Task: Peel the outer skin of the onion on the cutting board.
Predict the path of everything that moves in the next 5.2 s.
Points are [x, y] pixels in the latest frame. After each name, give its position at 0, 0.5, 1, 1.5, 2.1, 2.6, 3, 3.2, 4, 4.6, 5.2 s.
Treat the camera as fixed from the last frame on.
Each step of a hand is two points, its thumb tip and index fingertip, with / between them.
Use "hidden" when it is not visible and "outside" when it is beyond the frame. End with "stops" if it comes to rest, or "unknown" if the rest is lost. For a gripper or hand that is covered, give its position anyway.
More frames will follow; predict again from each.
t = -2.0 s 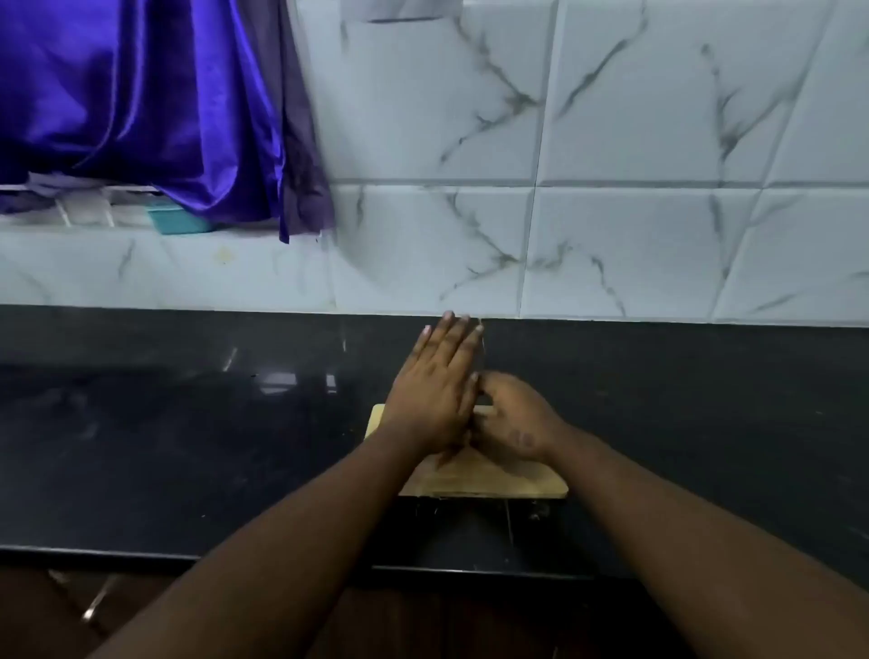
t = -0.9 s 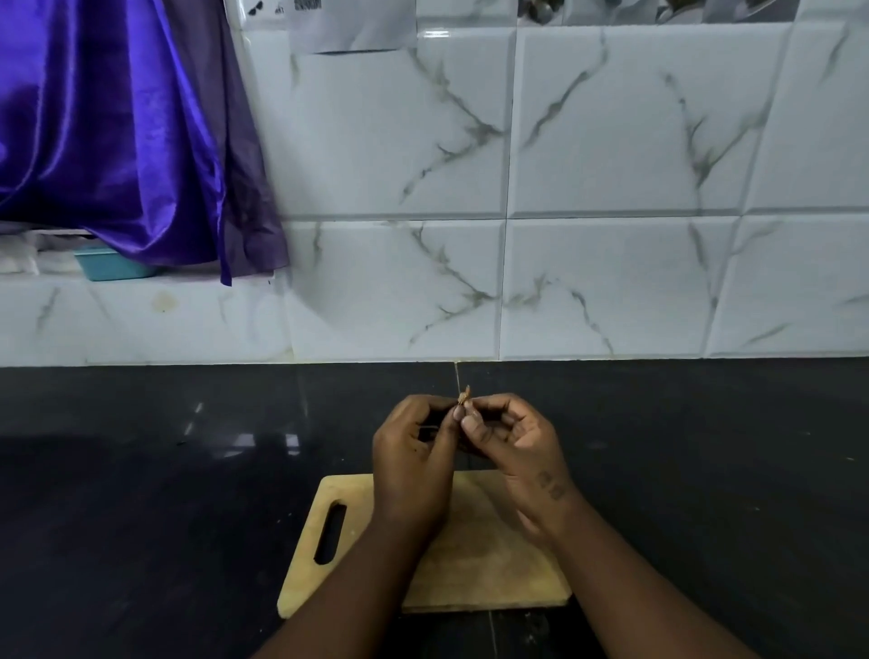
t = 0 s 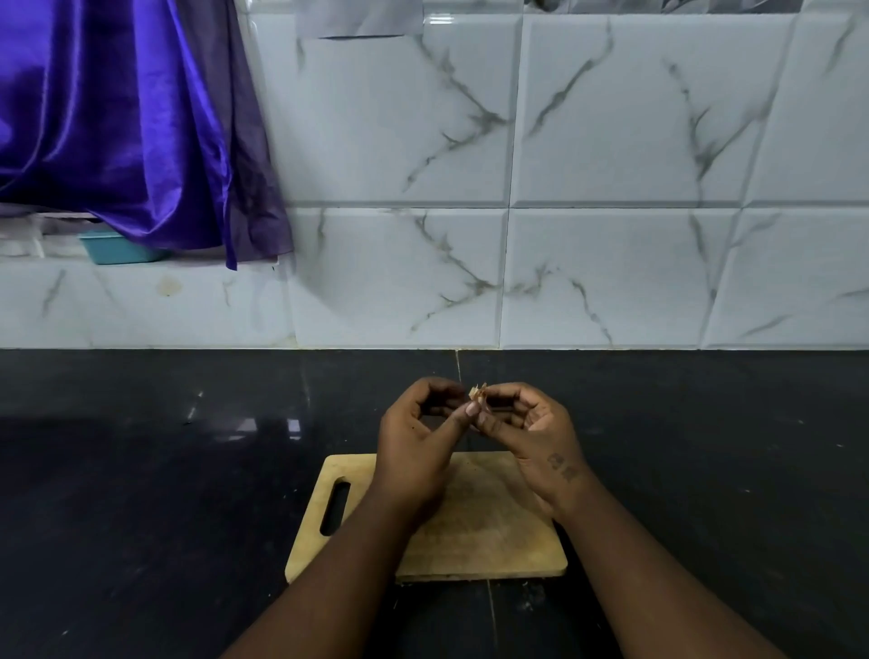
small purple onion: [479, 401] [483, 400] [506, 396] [483, 408] [481, 406] [481, 410] [473, 411] [470, 419] [472, 422] [493, 401] [480, 417]
left hand: [468, 407]/[467, 398] [451, 398]/[465, 400] [468, 455]/[473, 468] [478, 445]/[460, 451] [453, 418]/[462, 424] [470, 474]/[468, 470] [455, 404]/[460, 398] [461, 416]/[468, 405] [458, 414]/[466, 410] [464, 466]/[472, 464] [485, 419]/[474, 410]
right hand: [475, 421]/[481, 396] [484, 411]/[491, 390] [507, 394]/[509, 385] [487, 413]/[490, 394] [487, 411]/[489, 392] [482, 425]/[485, 397] [473, 423]/[469, 399] [468, 438]/[471, 407] [468, 428]/[475, 408] [499, 400]/[492, 384] [490, 402]/[479, 401]

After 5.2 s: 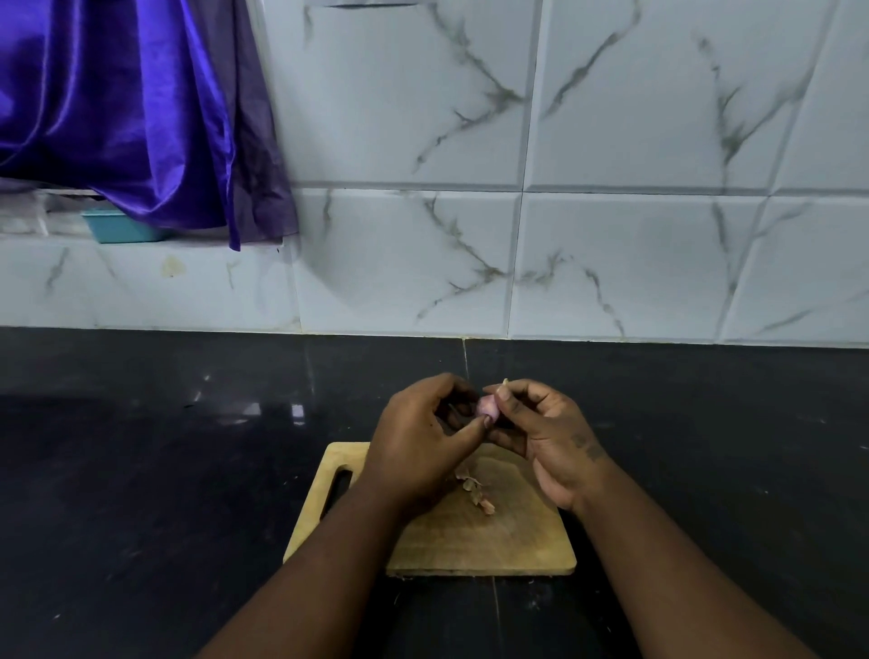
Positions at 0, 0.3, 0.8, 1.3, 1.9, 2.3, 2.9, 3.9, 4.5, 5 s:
left hand: [494, 410]/[482, 401] [489, 408]/[482, 403] [482, 408]/[481, 410] [471, 404]/[480, 407] [480, 406]/[483, 403] [455, 399]/[463, 404] [475, 391]/[474, 381] [460, 421]/[463, 420] [487, 431]/[480, 452] [469, 401]/[470, 400]
right hand: [500, 392]/[488, 391] [494, 398]/[490, 399] [491, 408]/[491, 405] [492, 403]/[491, 402] [487, 405]/[487, 398] [501, 391]/[494, 385] [506, 386]/[494, 381] [488, 406]/[491, 391] [504, 396]/[505, 384] [487, 409]/[490, 395]

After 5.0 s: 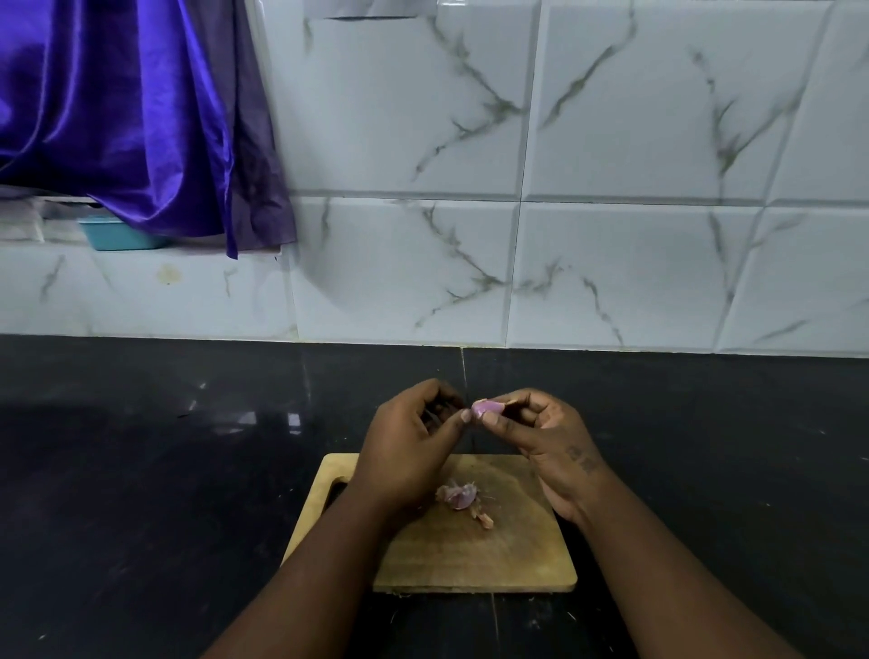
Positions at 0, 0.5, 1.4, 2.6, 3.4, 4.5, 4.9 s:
small purple onion: [487, 409] [476, 421] [485, 400] [472, 418] [472, 422] [472, 414] [457, 417]
left hand: [467, 412]/[468, 411] [457, 411]/[470, 402] [473, 418]/[469, 409] [453, 410]/[463, 400] [452, 418]/[465, 412] [449, 408]/[463, 404] [441, 414]/[456, 407]
right hand: [485, 420]/[488, 405] [471, 429]/[477, 410] [497, 403]/[487, 391] [472, 423]/[485, 416] [463, 429]/[480, 422] [465, 416]/[468, 405] [458, 415]/[458, 406]

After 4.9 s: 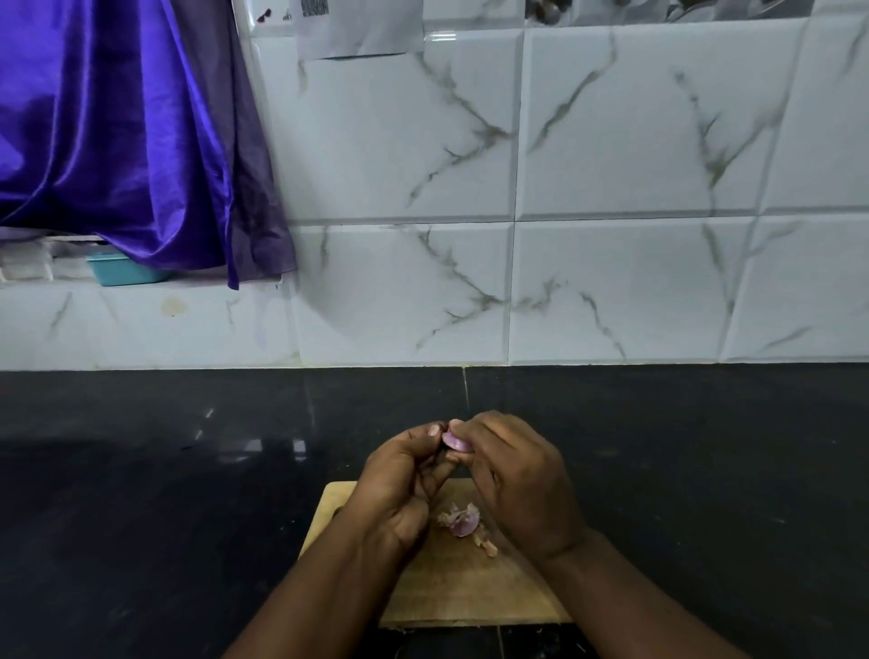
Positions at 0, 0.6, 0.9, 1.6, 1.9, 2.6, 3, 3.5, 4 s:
small purple onion: [456, 442] [481, 422] [485, 428] [475, 440] [479, 437] [488, 428] [481, 431] stops
left hand: [441, 439]/[456, 431] [419, 422]/[432, 429] [457, 452]/[455, 466] [450, 434]/[452, 432] [454, 438]/[464, 440] [467, 441]/[466, 468] [462, 441]/[465, 452] [463, 435]/[471, 420] [459, 424]/[467, 421]
right hand: [458, 440]/[457, 430] [480, 430]/[478, 407] [484, 427]/[479, 408] [471, 445]/[471, 422] [474, 444]/[477, 421] [484, 433]/[483, 411] [476, 445]/[479, 418] [471, 454]/[480, 424] [469, 454]/[482, 426]

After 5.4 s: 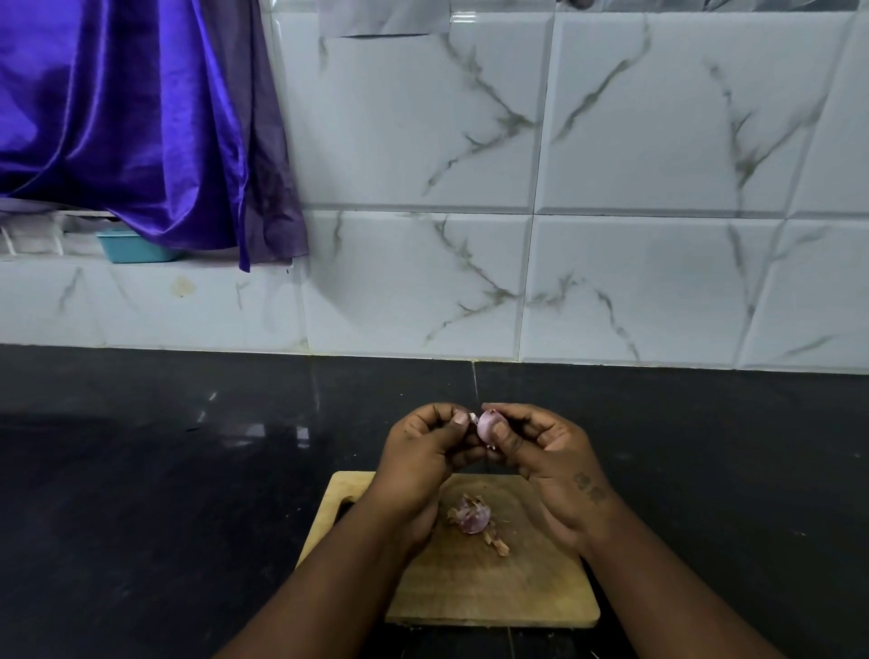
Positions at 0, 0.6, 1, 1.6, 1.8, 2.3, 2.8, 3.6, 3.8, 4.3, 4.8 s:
left hand: [466, 420]/[478, 423] [475, 446]/[479, 465] [472, 429]/[475, 430] [473, 428]/[478, 419] [476, 426]/[472, 428] [467, 423]/[478, 431] [472, 423]/[479, 415] [469, 478]/[459, 478] [465, 459]/[469, 456] [473, 431]/[477, 421] [449, 430]/[452, 438]
right hand: [493, 428]/[488, 409] [508, 422]/[497, 403] [494, 434]/[486, 410] [485, 449]/[483, 416] [486, 450]/[481, 416] [500, 428]/[488, 399] [488, 441]/[476, 415] [495, 442]/[483, 406] [490, 440]/[482, 409] [484, 443]/[478, 418] [492, 429]/[483, 403]

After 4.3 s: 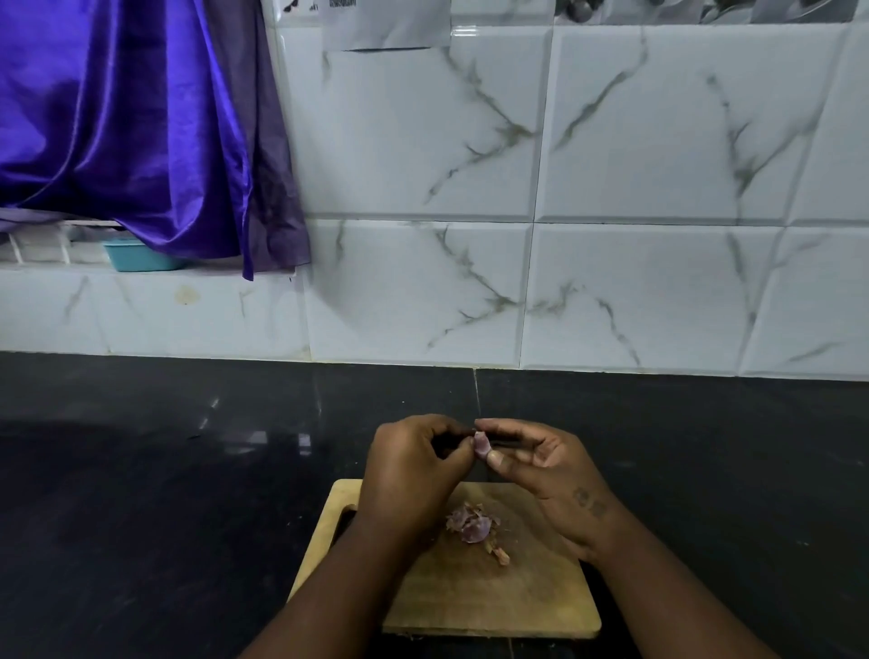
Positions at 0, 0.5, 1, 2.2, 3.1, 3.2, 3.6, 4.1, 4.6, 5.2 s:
small purple onion: [482, 444] [488, 432] [489, 435] [492, 438] [492, 437] [491, 438] [502, 428] [487, 444] stops
left hand: [473, 440]/[478, 429] [450, 438]/[453, 446] [469, 459]/[468, 455] [486, 462]/[479, 455] [487, 449]/[493, 410] [488, 451]/[498, 417] [488, 473]/[492, 456] [481, 438]/[475, 457] [461, 431]/[465, 454] [479, 436]/[478, 454]
right hand: [484, 451]/[478, 426] [492, 437]/[484, 411] [492, 441]/[486, 419] [492, 451]/[488, 439] [495, 446]/[491, 435] [494, 445]/[489, 434] [512, 431]/[499, 415] [493, 449]/[481, 433] [495, 447]/[487, 415] [490, 450]/[485, 427]

